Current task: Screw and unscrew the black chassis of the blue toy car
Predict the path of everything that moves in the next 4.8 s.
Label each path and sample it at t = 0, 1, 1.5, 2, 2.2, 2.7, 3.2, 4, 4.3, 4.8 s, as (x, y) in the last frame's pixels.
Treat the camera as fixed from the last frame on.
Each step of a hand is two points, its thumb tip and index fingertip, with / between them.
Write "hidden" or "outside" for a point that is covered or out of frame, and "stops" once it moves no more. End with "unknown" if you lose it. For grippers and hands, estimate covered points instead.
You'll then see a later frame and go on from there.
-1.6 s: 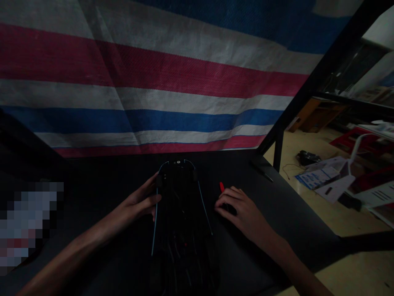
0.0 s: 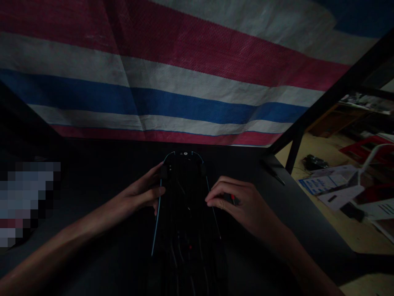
red-handled screwdriver: (233, 199) (233, 199) (233, 199) (233, 199) (229, 193) (232, 188) (229, 189) (222, 192) (222, 194) (215, 191)
right hand: (207, 201)/(207, 205) (203, 201)/(209, 200) (204, 197)/(206, 196) (224, 185)/(224, 182) (221, 190)/(219, 188) (239, 179)/(244, 175) (233, 183)/(235, 178) (221, 183)/(211, 189) (218, 183)/(198, 170) (216, 182)/(195, 176)

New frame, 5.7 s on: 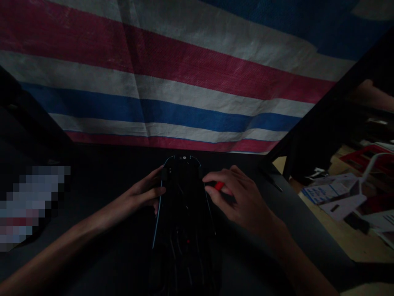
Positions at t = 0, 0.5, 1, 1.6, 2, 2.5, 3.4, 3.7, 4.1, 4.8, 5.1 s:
red-handled screwdriver: (218, 187) (215, 192) (216, 190) (220, 184) (218, 184) (222, 187) (244, 173) (252, 202) (249, 204) (167, 199) (160, 207)
right hand: (209, 187)/(201, 183) (215, 185)/(204, 181) (215, 185)/(204, 181) (213, 184)/(204, 181) (211, 184)/(203, 181) (213, 186)/(202, 183) (233, 175)/(233, 187) (246, 203)/(247, 208) (243, 206)/(241, 204) (160, 207)/(165, 205) (160, 210)/(155, 208)

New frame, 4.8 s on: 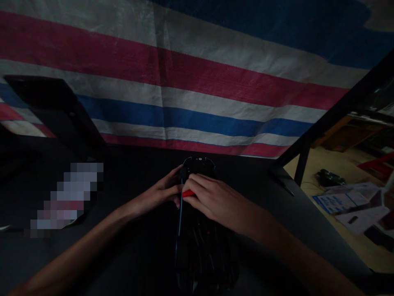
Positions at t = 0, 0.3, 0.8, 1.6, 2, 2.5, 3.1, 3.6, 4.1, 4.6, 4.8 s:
red-handled screwdriver: (189, 194) (181, 200) (191, 182) (187, 179) (186, 181) (185, 182) (191, 183) (189, 183) (192, 187) (192, 191) (192, 193)
left hand: (187, 187)/(185, 165) (187, 189)/(186, 165) (188, 187)/(186, 165) (187, 194)/(188, 165) (186, 194)/(188, 168) (185, 194)/(189, 169) (188, 192)/(194, 171) (187, 192)/(193, 180) (185, 194)/(188, 166) (185, 195)/(190, 171) (184, 194)/(188, 168)
right hand: (184, 200)/(187, 199) (183, 203)/(178, 201) (186, 190)/(181, 194) (179, 183)/(183, 190) (179, 184)/(182, 191) (179, 191)/(180, 195) (181, 184)/(174, 182) (181, 185)/(171, 180) (180, 189)/(180, 191) (180, 190)/(180, 192) (182, 195)/(178, 197)

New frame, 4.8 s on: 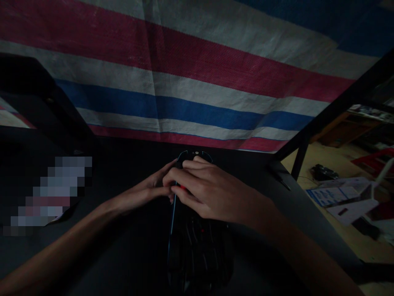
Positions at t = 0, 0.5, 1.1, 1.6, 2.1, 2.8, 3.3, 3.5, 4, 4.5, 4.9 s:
red-handled screwdriver: (183, 188) (185, 187) (183, 183) (244, 187) (229, 191) (230, 203) stops
left hand: (178, 189)/(183, 161) (179, 190)/(187, 168) (181, 188)/(187, 174) (181, 181)/(183, 157) (179, 175)/(179, 157) (173, 172)/(177, 168) stops
right hand: (174, 190)/(170, 193) (173, 190)/(172, 190) (172, 182)/(170, 180) (227, 177)/(224, 178) (222, 187)/(219, 183) (212, 167)/(209, 168) (217, 170)/(212, 169) (217, 172)/(212, 171) stops

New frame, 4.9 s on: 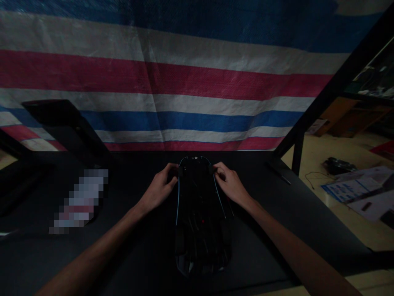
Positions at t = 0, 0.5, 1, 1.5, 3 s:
red-handled screwdriver: (227, 199) (227, 199) (227, 199) (227, 199) (225, 179)
left hand: (178, 176)/(182, 171) (176, 171)/(182, 171) (177, 172)/(183, 171) (177, 172)/(182, 170) (193, 183)/(183, 162)
right hand: (215, 174)/(211, 172) (215, 174)/(211, 172) (215, 174)/(211, 172) (216, 173)/(212, 172) (221, 173)/(225, 182)

